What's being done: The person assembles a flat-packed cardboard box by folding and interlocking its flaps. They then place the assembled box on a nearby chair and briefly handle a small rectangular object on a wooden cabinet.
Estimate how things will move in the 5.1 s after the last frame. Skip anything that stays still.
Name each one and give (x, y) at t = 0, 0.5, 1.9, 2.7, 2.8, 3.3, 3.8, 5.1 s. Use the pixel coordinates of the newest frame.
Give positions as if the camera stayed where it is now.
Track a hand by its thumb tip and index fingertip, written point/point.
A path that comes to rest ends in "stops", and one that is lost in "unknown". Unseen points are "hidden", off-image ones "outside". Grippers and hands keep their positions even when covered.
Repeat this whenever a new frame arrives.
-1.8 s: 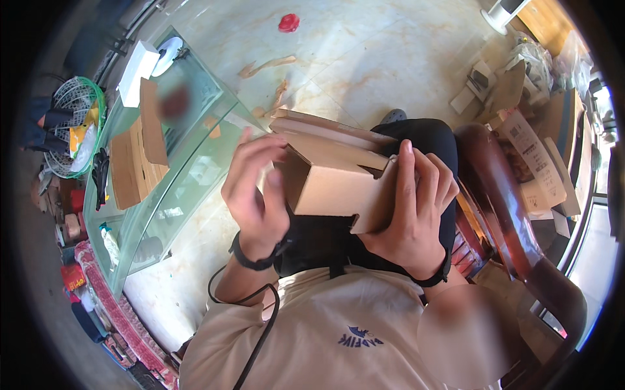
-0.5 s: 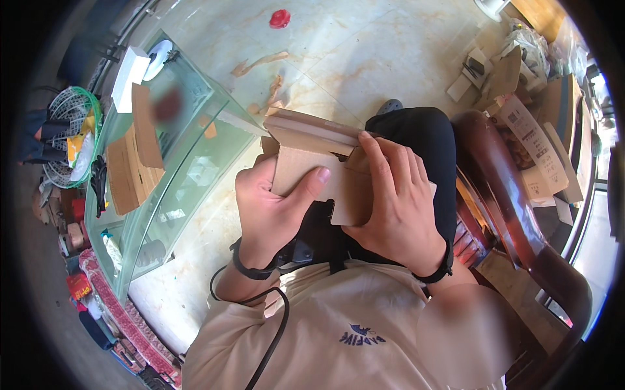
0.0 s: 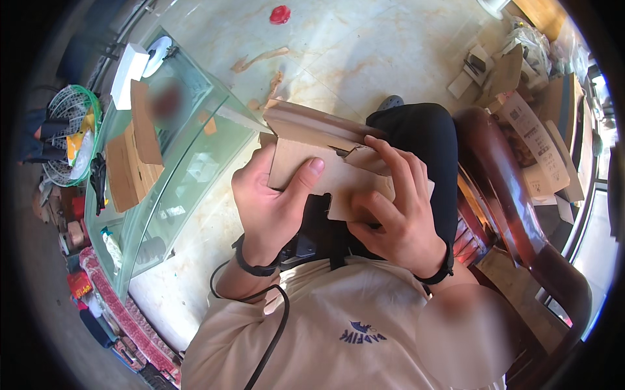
brown cardboard box with handle cutout: (335, 164) (338, 169) (323, 163) (336, 165) (336, 163) (321, 148) (319, 145) (388, 99)
left hand: (317, 160)/(306, 145) (313, 160)/(303, 146) (270, 146)/(261, 129) (270, 170)/(265, 158) (268, 175)/(263, 162) (280, 188)/(271, 169) (256, 185)/(244, 158) (365, 229)/(318, 123)
right hand: (361, 218)/(372, 201) (363, 217)/(369, 197) (367, 208)/(370, 188) (369, 197)/(376, 185) (372, 198)/(379, 187) (366, 209)/(377, 186) (405, 185)/(411, 175) (428, 133)/(466, 103)

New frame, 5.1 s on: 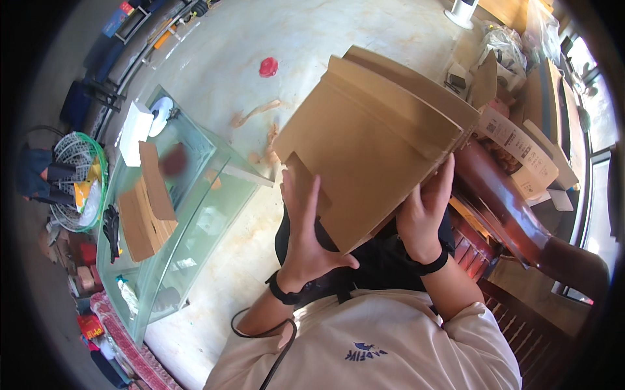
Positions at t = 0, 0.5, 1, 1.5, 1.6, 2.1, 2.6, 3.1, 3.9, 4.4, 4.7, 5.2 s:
brown cardboard box with handle cutout: (366, 146) (352, 147) (403, 152) (417, 159) (416, 159) (414, 147) (412, 144) (413, 133) (408, 140) stops
left hand: (362, 263)/(310, 177) (289, 237)/(310, 198) (352, 164)/(350, 145) (373, 159)/(363, 142) (377, 161)/(363, 143) (379, 149)/(369, 123) (378, 150)/(359, 120) (432, 182)/(445, 158) (440, 191)/(447, 161) (441, 199)/(448, 164) (442, 200)/(446, 162) (445, 204)/(447, 164)
right hand: (405, 169)/(436, 134) (415, 189)/(429, 153) (482, 216)/(489, 210) (464, 223)/(460, 192) (467, 223)/(461, 195) (456, 211)/(457, 191) (455, 212)/(454, 193) (452, 211)/(452, 194) (453, 199)/(456, 179) (454, 185)/(457, 165) (458, 185)/(459, 165) (474, 179)/(468, 162)

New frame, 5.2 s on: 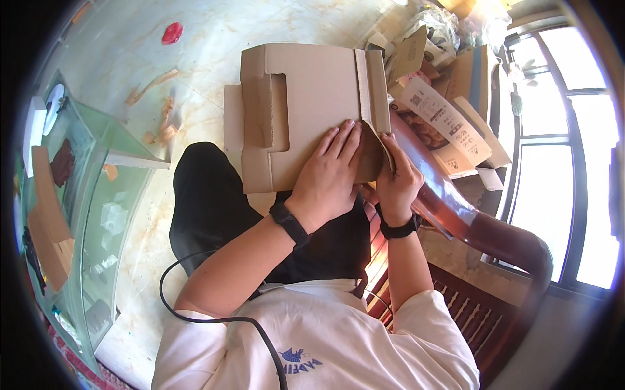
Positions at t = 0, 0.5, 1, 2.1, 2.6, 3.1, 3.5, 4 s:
brown cardboard box with handle cutout: (308, 112) (308, 111) (310, 107) (322, 142) (326, 120) (220, 69) (235, 120) (232, 157)
left hand: (357, 182)/(359, 138) (363, 183)/(367, 143) (370, 177)/(367, 127) (360, 139)/(354, 89) (340, 179)/(392, 145) (182, 127)/(119, 73) (155, 172)/(115, 133) (201, 204)/(122, 149)
right hand: (392, 155)/(386, 136) (387, 161)/(380, 143) (388, 168)/(380, 148) (391, 181)/(396, 165) (409, 169)/(397, 154) (323, 176)/(328, 142) (338, 152)/(393, 111) (316, 181)/(351, 134)

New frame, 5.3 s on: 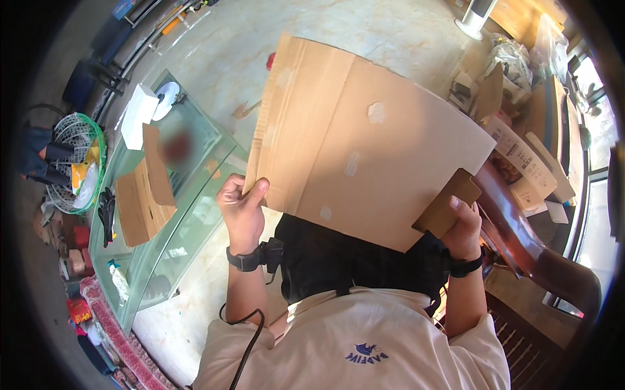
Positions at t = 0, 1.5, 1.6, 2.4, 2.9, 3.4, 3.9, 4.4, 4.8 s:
brown cardboard box with handle cutout: (366, 151) (357, 156) (357, 156) (341, 164) (373, 142) (364, 120) (362, 131) (366, 135) (372, 133)
left hand: (263, 184)/(252, 181) (260, 178)/(257, 168) (260, 177)/(258, 167) (256, 179)/(257, 171) (265, 162)/(244, 150) (358, 206)/(351, 178) (356, 194)/(355, 181) (356, 187)/(366, 179) (361, 191)/(371, 181)
right hand: (449, 200)/(446, 171) (446, 200)/(447, 188) (446, 201)/(446, 189) (441, 204)/(412, 178) (405, 181)/(394, 153) (367, 162)/(362, 146) (357, 158)/(354, 157) (382, 161)/(354, 151) (361, 164)/(350, 157)

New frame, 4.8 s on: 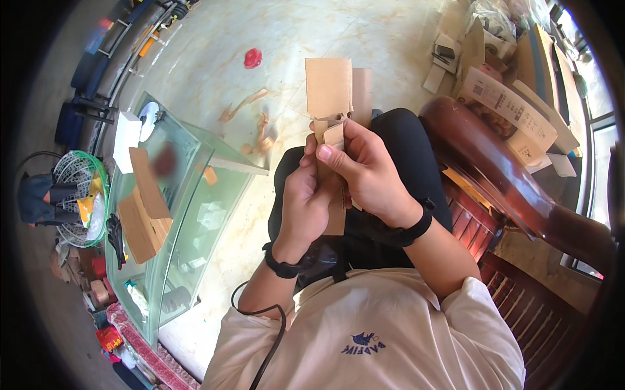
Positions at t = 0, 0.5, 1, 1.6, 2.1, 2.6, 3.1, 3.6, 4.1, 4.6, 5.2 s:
brown cardboard box with handle cutout: (330, 109) (342, 110) (329, 112) (311, 97) (296, 104) (296, 107) (288, 90) (320, 126) (322, 146) (326, 154) (303, 164)
left hand: (333, 171)/(342, 159) (358, 189)/(347, 150) (337, 172)/(343, 153) (333, 170)/(334, 153) (297, 178)/(256, 156) (318, 153)/(280, 152) (305, 163)/(279, 168) (316, 171)/(269, 125) (326, 201)/(309, 162) (329, 212)/(320, 172) (289, 186)/(267, 153)
right hand: (319, 143)/(311, 139) (331, 127)/(322, 134) (328, 159)/(312, 142) (319, 162)/(311, 149) (321, 178)/(323, 168) (319, 184)/(320, 168) (333, 186)/(329, 155) (323, 194)/(339, 187) (330, 226)/(335, 213) (349, 247)/(338, 237) (323, 206)/(334, 190)

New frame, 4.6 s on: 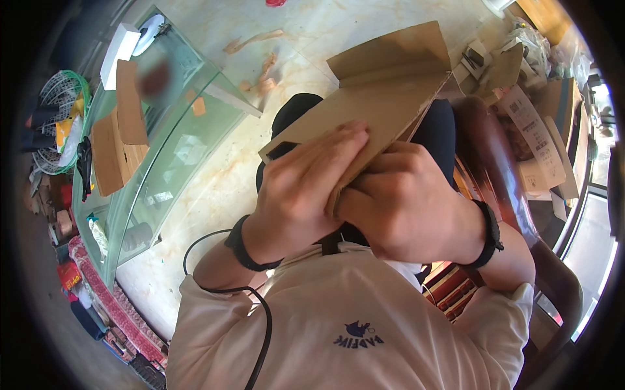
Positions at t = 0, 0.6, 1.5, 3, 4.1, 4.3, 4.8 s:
brown cardboard box with handle cutout: (371, 107) (346, 110) (359, 112) (348, 82) (323, 84) (304, 102) (305, 106)
left hand: (349, 175)/(362, 125) (308, 132)/(305, 83) (328, 169)/(338, 110) (243, 91)/(191, 53) (344, 142)/(322, 114) (352, 166)/(324, 131) (330, 163)/(305, 124)
right hand: (366, 222)/(360, 208) (363, 167)/(379, 152) (354, 184)/(338, 161) (465, 80)/(473, 77) (332, 134)/(342, 27) (339, 154)/(339, 53) (329, 152)/(326, 61)

